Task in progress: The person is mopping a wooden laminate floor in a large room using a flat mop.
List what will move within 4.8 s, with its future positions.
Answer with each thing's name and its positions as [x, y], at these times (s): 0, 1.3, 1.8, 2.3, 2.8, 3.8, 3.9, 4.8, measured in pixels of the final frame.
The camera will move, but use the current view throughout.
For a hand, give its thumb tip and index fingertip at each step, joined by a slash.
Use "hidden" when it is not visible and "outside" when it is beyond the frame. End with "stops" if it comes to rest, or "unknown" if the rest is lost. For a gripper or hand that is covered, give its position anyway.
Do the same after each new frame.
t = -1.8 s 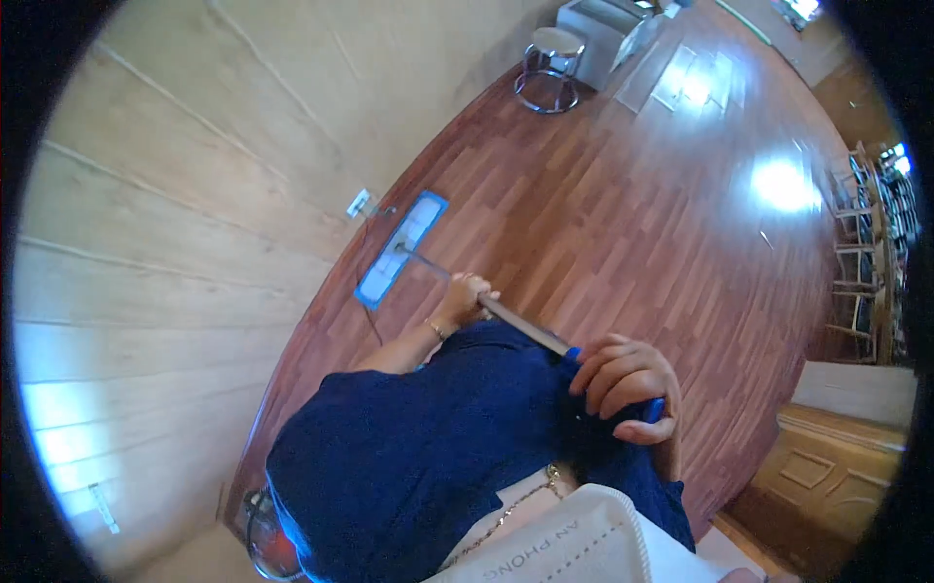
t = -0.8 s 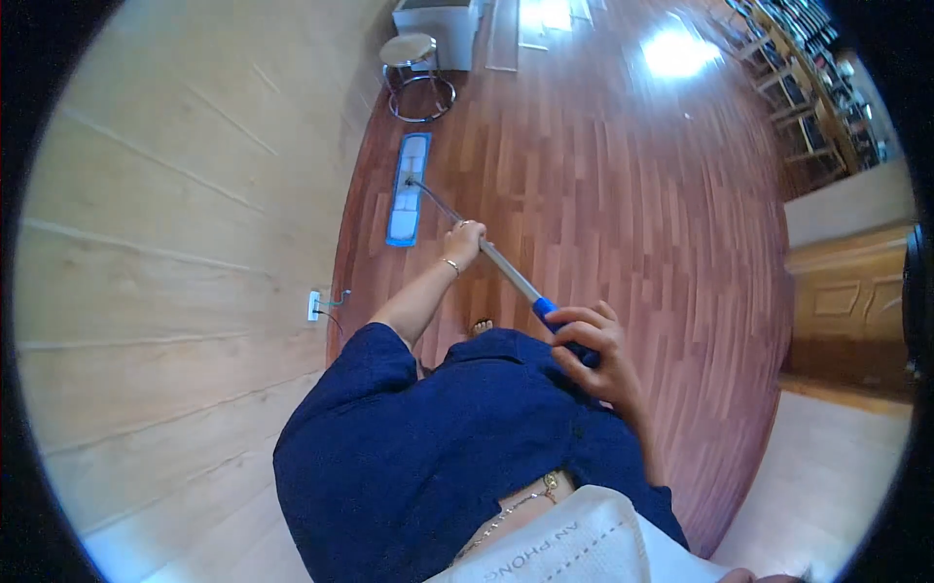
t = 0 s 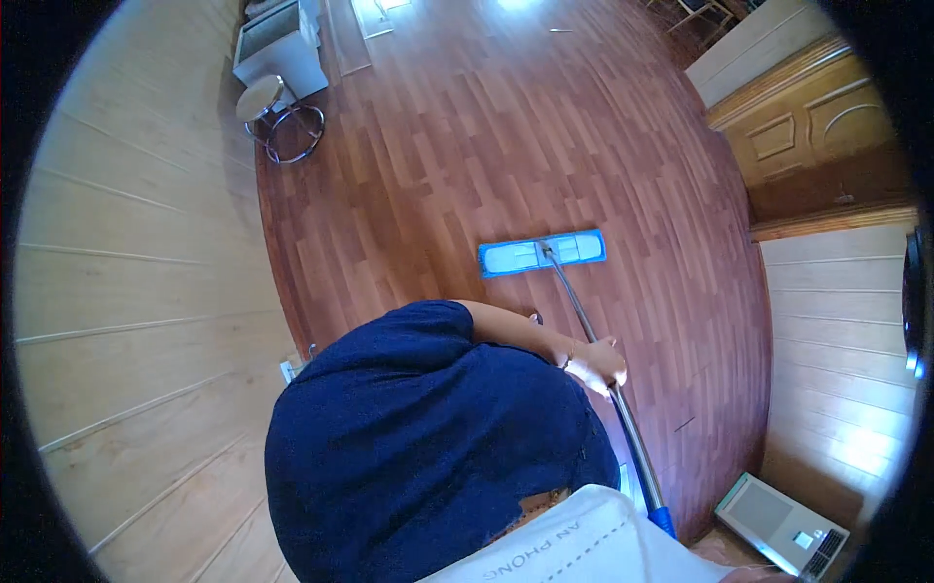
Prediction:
blue flat mop with metal handle: [587, 328] [405, 215] [508, 173] [616, 179] [626, 178] [472, 72] [457, 73] [498, 42]
left hand: [602, 393]/[603, 386] [411, 219]/[397, 225] [494, 192]/[484, 192] [611, 256]/[609, 245] [622, 266]/[622, 257] [478, 105]/[465, 108] [466, 107]/[452, 111] [505, 76]/[496, 60]
right hand: outside/[665, 566] [516, 275]/[514, 264] [648, 217]/[652, 209] [713, 366]/[720, 330] [703, 321]/[718, 304] [557, 83]/[556, 77] [551, 71]/[548, 67] [524, 33]/[530, 36]

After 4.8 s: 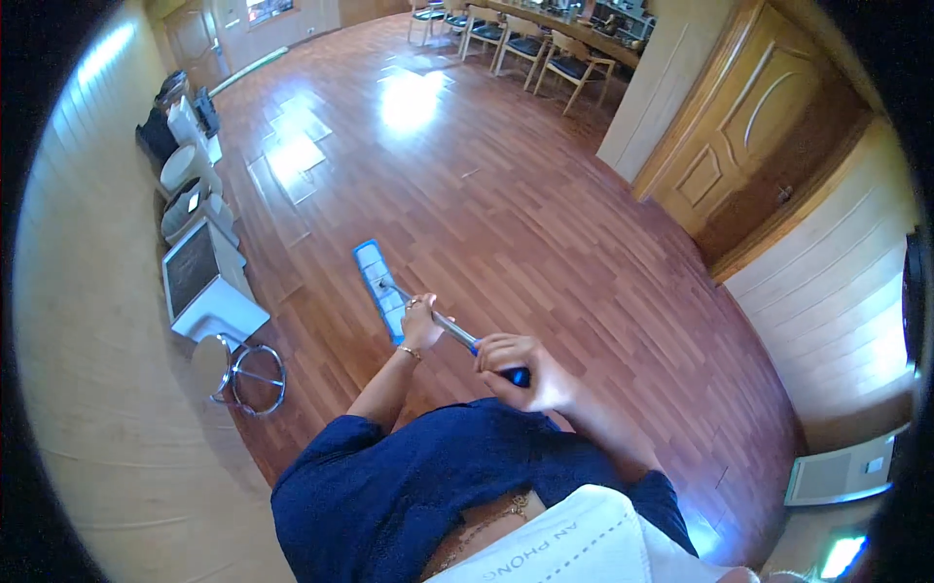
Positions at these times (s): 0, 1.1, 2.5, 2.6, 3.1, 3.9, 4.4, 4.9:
blue flat mop with metal handle: [438, 319] [552, 365] [670, 488] [671, 496] [668, 493] [560, 373] [467, 370] [519, 338]
left hand: [449, 320]/[432, 301] [592, 426]/[596, 409] [677, 484]/[681, 475] [675, 491]/[681, 482] [666, 502]/[672, 494] [589, 467]/[583, 455] [531, 488]/[506, 471] [524, 422]/[516, 405]
right hand: [486, 380]/[494, 379] [518, 390]/[519, 363] [640, 483]/[644, 486] [642, 490]/[647, 497] [648, 481]/[650, 489] [528, 359]/[537, 360] [442, 368]/[453, 361] [502, 329]/[511, 332]

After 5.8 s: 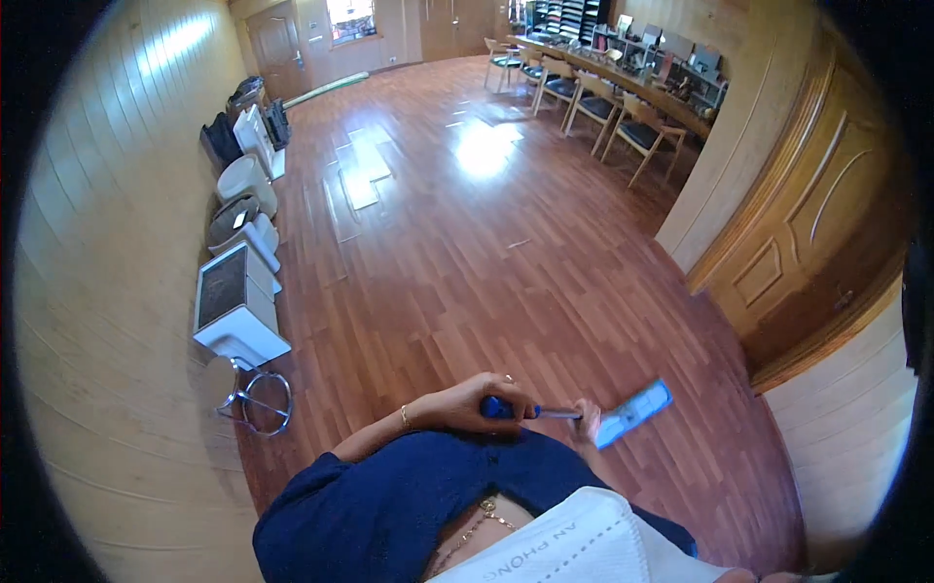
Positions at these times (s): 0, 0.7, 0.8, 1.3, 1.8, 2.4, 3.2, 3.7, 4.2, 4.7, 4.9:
blue flat mop with metal handle: [569, 414] [442, 388] [420, 403] [344, 488] [423, 387] [520, 370] [460, 244] [470, 237] [483, 251] [465, 258] [437, 254]
left hand: [518, 432]/[518, 423] [429, 490]/[404, 482] [421, 516]/[393, 506] outside [400, 494]/[382, 484] [506, 455]/[483, 443] [512, 284]/[511, 263] [499, 282]/[499, 271] [526, 310]/[523, 305] [497, 308]/[491, 305] [470, 301]/[466, 296]
right hand: [568, 408]/[575, 412] [422, 391]/[437, 388] [401, 410]/[414, 405] [359, 479]/[353, 480] [414, 386]/[427, 380] [505, 365]/[510, 368] [503, 293]/[502, 258] [482, 280]/[491, 265] [540, 276]/[551, 280] [499, 289]/[505, 290] [475, 281]/[481, 288]

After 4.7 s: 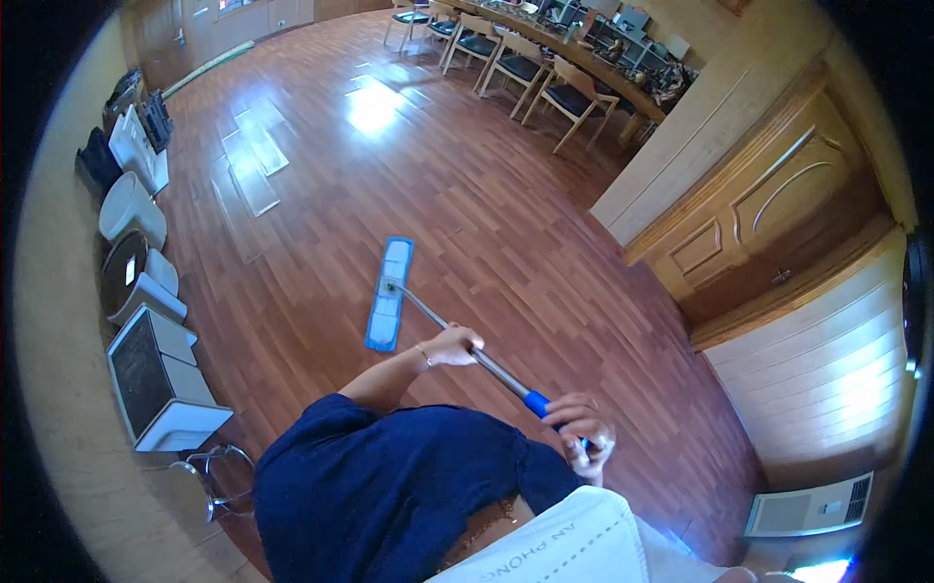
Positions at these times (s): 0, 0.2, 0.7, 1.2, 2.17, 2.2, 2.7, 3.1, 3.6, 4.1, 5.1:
blue flat mop with metal handle: [452, 332] [411, 327] [339, 376] [338, 435] [521, 414] [529, 412] [552, 412] [503, 352] [511, 344] [626, 456] [620, 374]
left hand: [478, 360]/[470, 356] [442, 352]/[437, 348] [374, 375]/[368, 372] [379, 406]/[368, 414] [543, 436]/[535, 430] [546, 437]/[540, 431] [557, 459]/[553, 447] [506, 385]/[501, 378] [506, 361]/[506, 360] [601, 480]/[599, 475] [602, 418]/[604, 415]
right hand: [563, 439]/[565, 432] [524, 424]/[528, 424] [461, 451]/[461, 444] [496, 497]/[484, 485] [660, 572]/[658, 549] [663, 569]/[658, 552] outside/[639, 581] [556, 504]/[565, 493] [563, 463]/[564, 465] outside/[680, 575] [660, 487]/[668, 478]

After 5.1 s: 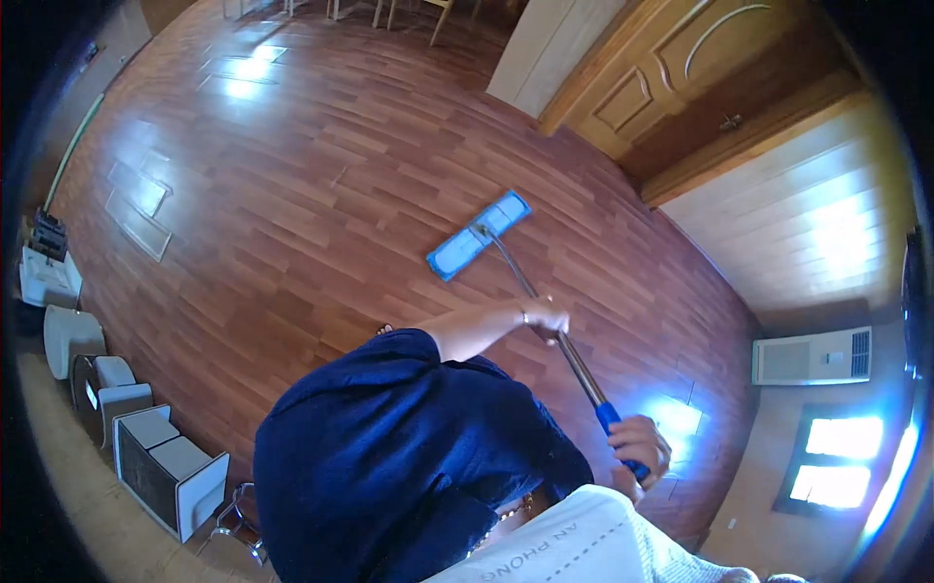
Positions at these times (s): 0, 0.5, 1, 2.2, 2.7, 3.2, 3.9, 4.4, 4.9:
blue flat mop with metal handle: [540, 306] [380, 222] [299, 267] [300, 228] [323, 216] [405, 149] [499, 198] [506, 287] [427, 268]
left hand: [544, 344]/[546, 339] [403, 251]/[401, 244] [320, 278]/[312, 274] [241, 423]/[213, 390] [343, 324]/[317, 304] [399, 175]/[388, 171] [447, 193]/[443, 185] [466, 209]/[457, 207] [319, 286]/[309, 281]
right hand: [608, 469]/[618, 451] [456, 331]/[459, 313] [384, 291]/[391, 287] [303, 323]/[294, 306] [322, 258]/[322, 254] [394, 181]/[394, 179] [479, 216]/[491, 223] [490, 301]/[496, 309] [422, 285]/[433, 281]

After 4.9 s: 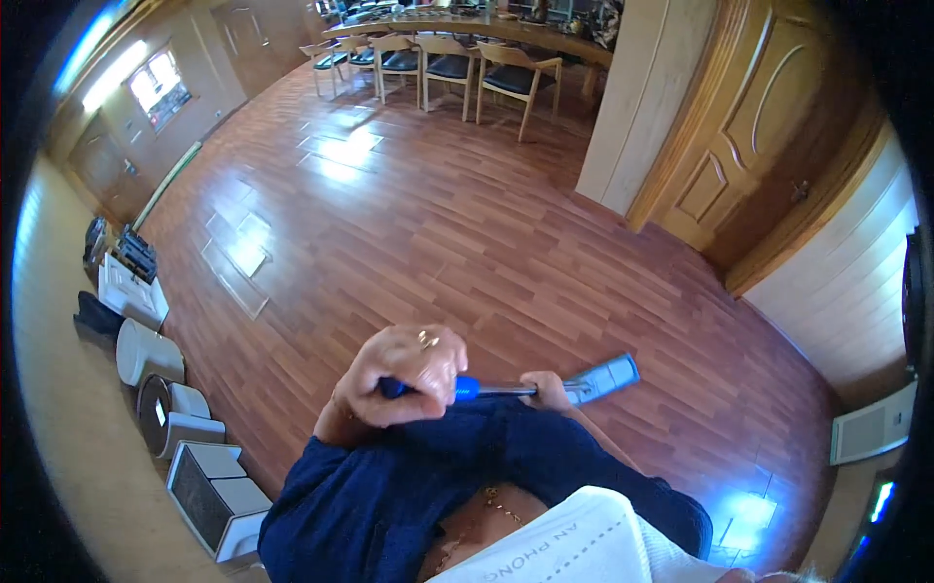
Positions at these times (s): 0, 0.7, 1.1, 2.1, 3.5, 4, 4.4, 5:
blue flat mop with metal handle: [525, 389] [488, 397] [595, 418] [645, 529] [661, 535] [729, 500] [732, 507] [724, 455]
left hand: [443, 414]/[435, 409] [516, 507]/[501, 502] [615, 511]/[613, 503] [639, 570]/[636, 567] outside [737, 550]/[739, 547] [744, 522]/[747, 520] [759, 467]/[758, 464]
right hand: [518, 395]/[529, 393] [470, 393]/[468, 386] [565, 400]/[564, 394] [622, 507]/[626, 502] [615, 506]/[624, 498] [696, 479]/[701, 479] [712, 499]/[714, 501] [706, 443]/[708, 443]

